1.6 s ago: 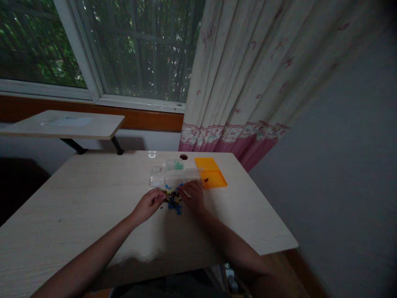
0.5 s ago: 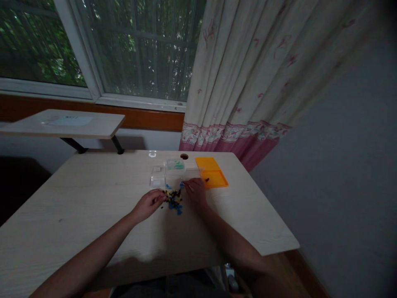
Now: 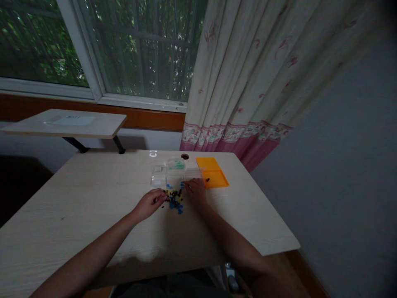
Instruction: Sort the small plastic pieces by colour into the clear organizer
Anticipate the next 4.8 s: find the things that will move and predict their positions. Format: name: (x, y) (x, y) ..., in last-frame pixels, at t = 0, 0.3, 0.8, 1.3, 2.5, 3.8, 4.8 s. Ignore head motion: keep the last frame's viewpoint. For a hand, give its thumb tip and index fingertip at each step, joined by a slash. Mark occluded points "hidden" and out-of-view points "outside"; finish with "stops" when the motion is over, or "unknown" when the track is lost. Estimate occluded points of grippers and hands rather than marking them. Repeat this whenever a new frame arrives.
left hand: (166, 197)/(166, 200) (167, 198)/(167, 200) (166, 197)/(166, 200) (166, 197)/(166, 200) (166, 198)/(167, 200) (171, 208)/(172, 207) (173, 209)/(172, 208)

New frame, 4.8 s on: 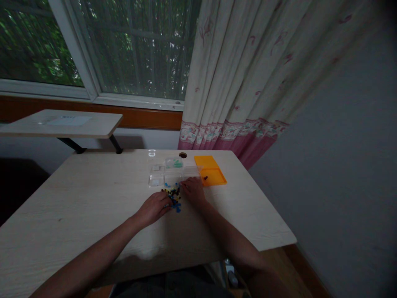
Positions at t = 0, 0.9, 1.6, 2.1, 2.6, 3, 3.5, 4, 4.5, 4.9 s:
small blue plastic piece: hidden (169, 199) (168, 195) (168, 196) (169, 193) (173, 191) (180, 184) stops
left hand: (171, 207)/(171, 207) (169, 201)/(167, 203) (167, 195)/(164, 201) (166, 196)/(165, 200) (164, 194)/(164, 198) (164, 194)/(164, 197) (169, 207)/(172, 198) (168, 205)/(170, 202) stops
right hand: (182, 185)/(181, 185) (180, 187)/(179, 186) (171, 199)/(167, 196) (170, 199)/(169, 198) (173, 196)/(171, 195) (177, 192)/(175, 190) (182, 187)/(180, 185) (184, 183)/(183, 181) stops

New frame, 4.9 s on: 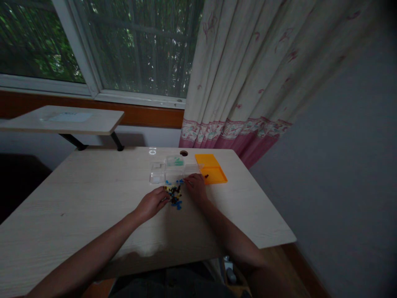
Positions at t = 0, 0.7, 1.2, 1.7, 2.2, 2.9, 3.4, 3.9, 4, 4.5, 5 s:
small blue plastic piece: hidden hidden hidden hidden (168, 196) (168, 196) (168, 195) (172, 194) (172, 193) (178, 186) (183, 180)
right hand: (184, 180)/(184, 180) (185, 181)/(184, 179) (185, 181)/(183, 179) (185, 180)/(184, 179) (176, 193)/(173, 189) (172, 199)/(169, 197) (172, 198)/(170, 198) (174, 196)/(171, 194) (175, 195)/(172, 193) (180, 188)/(177, 186) (185, 181)/(184, 180)

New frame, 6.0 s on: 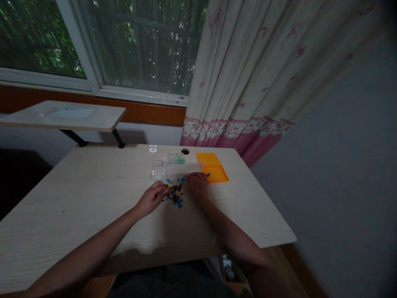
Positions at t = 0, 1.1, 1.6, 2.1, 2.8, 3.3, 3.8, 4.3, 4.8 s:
left hand: (167, 192)/(168, 194) (166, 201)/(166, 197) (167, 199)/(166, 199) (168, 199)/(165, 199) (167, 197)/(166, 197) (167, 192)/(166, 196) stops
right hand: (187, 177)/(186, 176) (188, 177)/(187, 177) (188, 177)/(186, 177) (188, 177)/(186, 177) (184, 182)/(182, 181) (173, 195)/(171, 191) (171, 196)/(171, 194) stops

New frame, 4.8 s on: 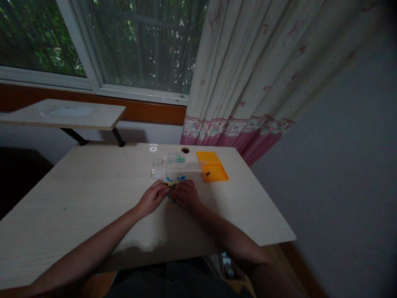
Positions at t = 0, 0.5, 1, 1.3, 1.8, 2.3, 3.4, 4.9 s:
small blue plastic piece: (169, 192) (176, 186) (184, 179) (183, 178) (183, 179) hidden hidden hidden
left hand: (168, 190)/(166, 195) (166, 190)/(166, 193) (168, 198)/(167, 195) (168, 198)/(167, 195) (168, 196)/(167, 195) (168, 195)/(167, 195) (167, 191)/(166, 193) (167, 188)/(164, 195)
right hand: (171, 195)/(171, 194) (178, 187)/(178, 186) (184, 180)/(183, 180) (185, 180)/(184, 179) (186, 178)/(185, 178) (188, 177)/(187, 176) (182, 182)/(181, 181) (170, 195)/(169, 193)

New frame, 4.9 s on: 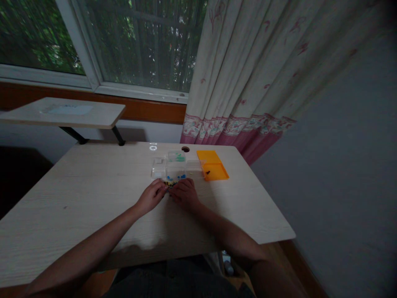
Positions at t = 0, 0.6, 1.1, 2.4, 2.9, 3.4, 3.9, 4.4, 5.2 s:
small blue plastic piece: (169, 190) (175, 186) (177, 183) (181, 175) (183, 175) hidden hidden hidden hidden
small blue plastic piece: hidden hidden hidden hidden hidden hidden hidden (175, 194) (167, 178)
left hand: (167, 187)/(165, 193) (167, 188)/(166, 193) (171, 200)/(172, 197) (174, 200)/(174, 200) (175, 199)/(175, 199) (174, 195)/(174, 195) (176, 198)/(175, 196) (176, 197)/(175, 197) (166, 180)/(166, 181)
right hand: (171, 194)/(169, 192) (177, 187)/(175, 187) (179, 185)/(177, 183) (183, 176)/(182, 175) (185, 171)/(185, 171) (186, 171)/(185, 169) (188, 169)/(186, 169) (188, 169)/(187, 169) (178, 177)/(177, 175)

